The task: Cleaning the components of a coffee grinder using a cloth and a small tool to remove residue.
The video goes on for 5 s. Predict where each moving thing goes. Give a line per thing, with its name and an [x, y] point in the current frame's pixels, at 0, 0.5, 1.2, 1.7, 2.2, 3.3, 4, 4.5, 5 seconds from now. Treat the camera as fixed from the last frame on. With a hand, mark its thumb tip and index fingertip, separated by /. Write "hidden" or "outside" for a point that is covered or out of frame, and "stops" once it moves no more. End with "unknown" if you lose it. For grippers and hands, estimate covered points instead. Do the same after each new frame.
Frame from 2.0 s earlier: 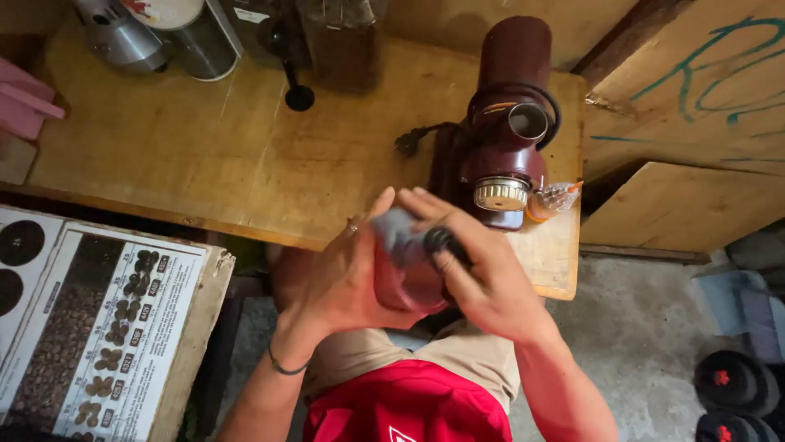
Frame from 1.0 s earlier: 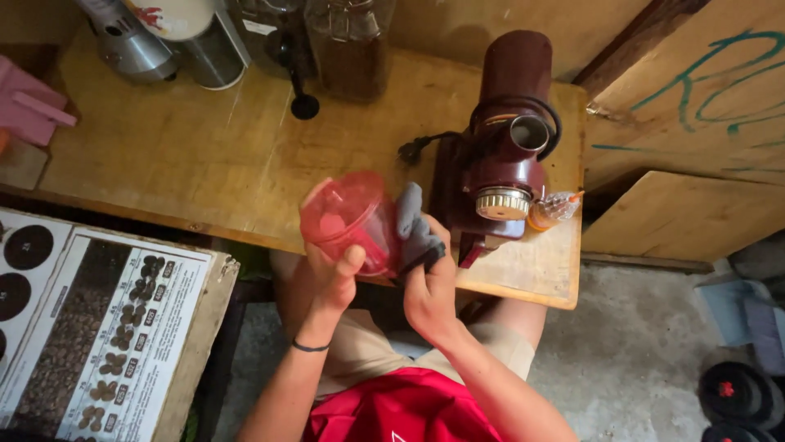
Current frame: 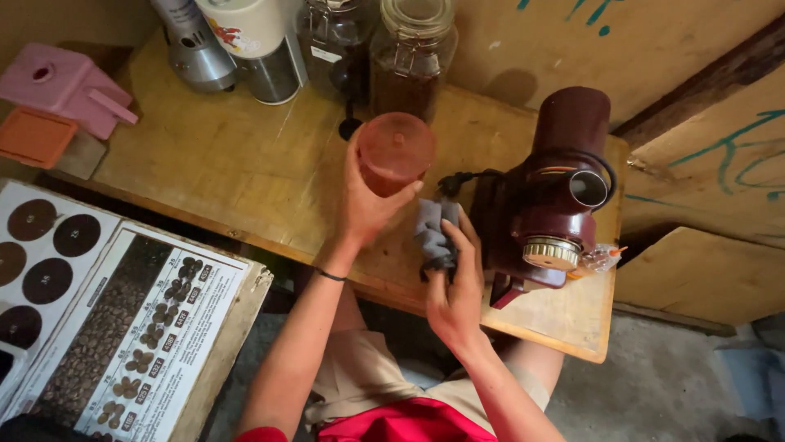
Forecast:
grey cleaning cloth: [434, 236] [407, 234] [435, 235] stops
maroon square grounds container: [535, 273] [535, 273] [535, 273] [524, 269] [521, 272] [523, 270] [522, 275] stops
left hand: [419, 189]/[363, 127] [360, 233]/[358, 200] [442, 265]/[454, 250] [515, 302]/[507, 229] [501, 310]/[496, 247] [508, 288]/[515, 221] [510, 303]/[509, 216] [512, 306]/[512, 218] [506, 319]/[507, 225]
right hand: [444, 259]/[446, 222] [391, 281]/[413, 223] [560, 308]/[566, 298] [498, 290]/[565, 249] [499, 297]/[558, 267] [541, 307]/[568, 241] [539, 311]/[571, 240] [540, 317]/[579, 240] [538, 330]/[575, 250]

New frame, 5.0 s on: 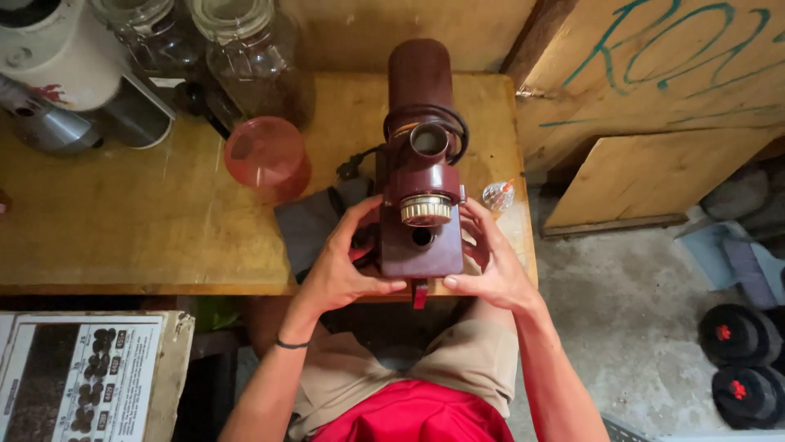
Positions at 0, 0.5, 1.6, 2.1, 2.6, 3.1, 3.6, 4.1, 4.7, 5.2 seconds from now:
grey cleaning cloth: [312, 227] [312, 227] [307, 231] [293, 279] [336, 294] [295, 262] [287, 283] [286, 286] [293, 280] [320, 267]
maroon square grounds container: [421, 243] [420, 251] [268, 330] [276, 323] [286, 296] [278, 318] [271, 319] [269, 326] [275, 326] [295, 314]
left hand: [404, 290]/[382, 200] [403, 303]/[385, 209] [278, 382]/[228, 306] [301, 361]/[242, 282] [317, 336]/[245, 270] [329, 349]/[255, 276] [320, 356]/[248, 283] [321, 358]/[248, 289] [319, 368]/[247, 290] [315, 375]/[245, 288]
right hand: [444, 289]/[461, 201] [442, 300]/[460, 209] [319, 286]/[301, 250] [318, 316]/[315, 303] [349, 348]/[323, 310] [302, 319]/[267, 269] [295, 314]/[281, 290] [288, 320]/[267, 266] [299, 291]/[276, 248] [285, 258]/[267, 239]

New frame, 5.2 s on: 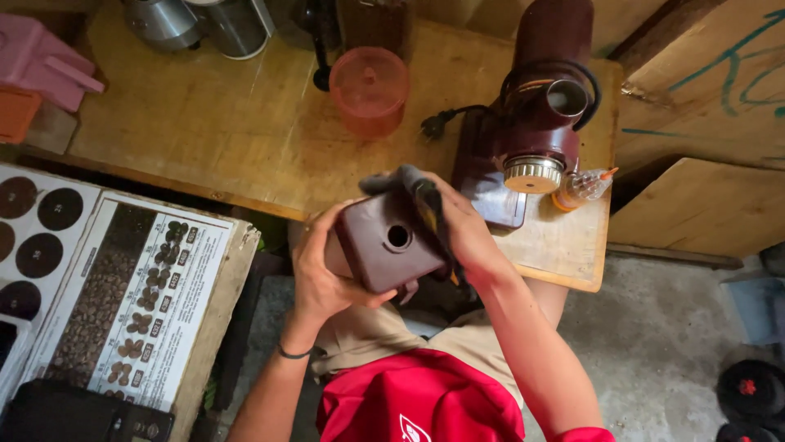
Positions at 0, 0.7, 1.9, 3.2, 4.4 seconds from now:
grey cleaning cloth: [421, 203] [421, 238] [407, 179] [353, 159] [256, 117]
maroon square grounds container: [389, 242] [349, 219] [348, 202] [350, 164] [350, 164]
left hand: [398, 304]/[343, 205] [393, 266]/[307, 209] [359, 244]/[297, 171] [291, 184]/[286, 150] [232, 148]/[241, 135]
right hand: [400, 182]/[379, 161] [413, 201]/[380, 216] [425, 190]/[414, 210] [333, 189]/[333, 164] [278, 155]/[274, 154]

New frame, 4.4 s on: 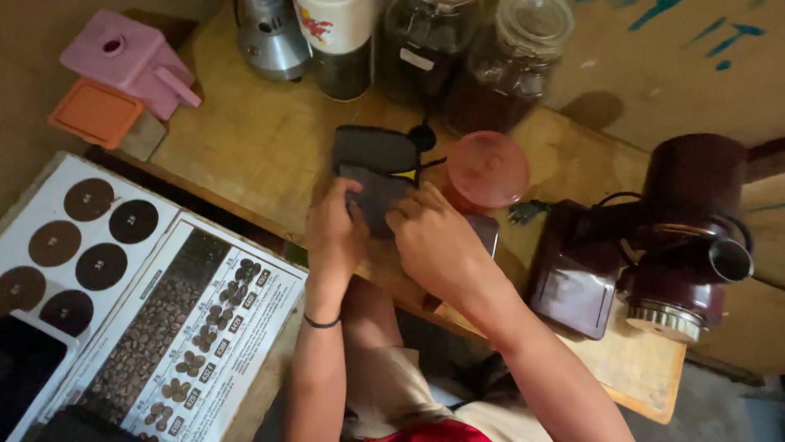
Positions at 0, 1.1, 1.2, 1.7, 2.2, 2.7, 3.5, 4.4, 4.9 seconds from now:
grey cleaning cloth: [374, 172] [389, 186] stops
clear domed cap with orange tip: [708, 320] [708, 320] [708, 320] [703, 330] [692, 346] [690, 361] [697, 364] stops
orange screwdriver bit holder: [674, 324] [674, 324] [674, 324] [669, 333] [664, 350] [655, 360] [657, 362] [652, 357] [643, 355]
left hand: [349, 204]/[360, 191] [524, 304]/[521, 295] [570, 336]/[569, 323] [686, 361]/[720, 357] [680, 366]/[717, 342] [670, 365]/[694, 344] [675, 366]/[693, 348] [667, 363]/[692, 343] [660, 364]/[686, 340]
right hand: [401, 228]/[394, 224] [648, 380]/[655, 382] [728, 373]/[736, 377] [683, 331]/[738, 328] [678, 349]/[719, 338] [670, 365]/[723, 355] [678, 362]/[726, 351] [678, 357]/[724, 361] [674, 362]/[717, 352]

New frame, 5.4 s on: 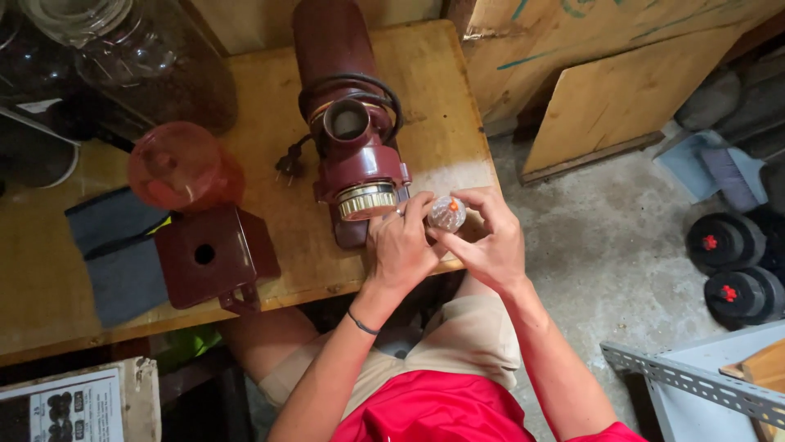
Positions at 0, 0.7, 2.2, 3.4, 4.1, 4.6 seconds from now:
clear domed cap with orange tip: [448, 212] [449, 212] [459, 152] [445, 163] stops
small red screwdriver handle: hidden hidden [447, 213] [447, 211] [489, 224] hidden
left hand: [437, 235]/[433, 195] [440, 233]/[435, 200] [458, 233]/[433, 202] [459, 241]/[435, 196] [463, 237]/[432, 189] [455, 236]/[431, 199]
right hand: [437, 229]/[455, 194] [441, 229]/[458, 185] [451, 173]/[472, 135] [457, 207]/[447, 207] [498, 191]/[496, 185] [486, 200]/[477, 204]

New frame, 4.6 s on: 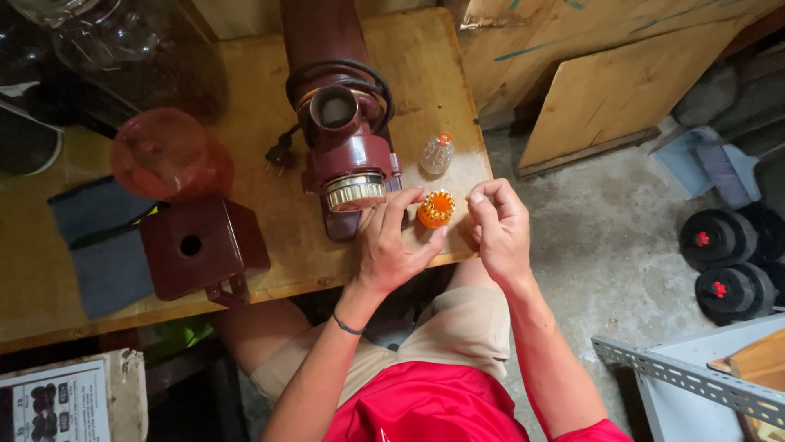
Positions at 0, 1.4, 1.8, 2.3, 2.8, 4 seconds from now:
small red screwdriver handle: hidden [474, 227] [496, 201] [486, 216] [469, 222] [463, 232]
small metal screwdriver bit: hidden hidden [456, 196] [445, 227] [424, 212] [434, 226]
left hand: [446, 229]/[422, 192] [437, 227]/[423, 187] [446, 226]/[424, 193] [438, 232]/[441, 219] [415, 217]/[423, 213] [427, 222]/[430, 219]
right hand: [478, 194]/[469, 198] [447, 219]/[438, 213] [472, 195]/[467, 190] [445, 231]/[455, 212] [461, 229]/[460, 208] [447, 231]/[449, 217]

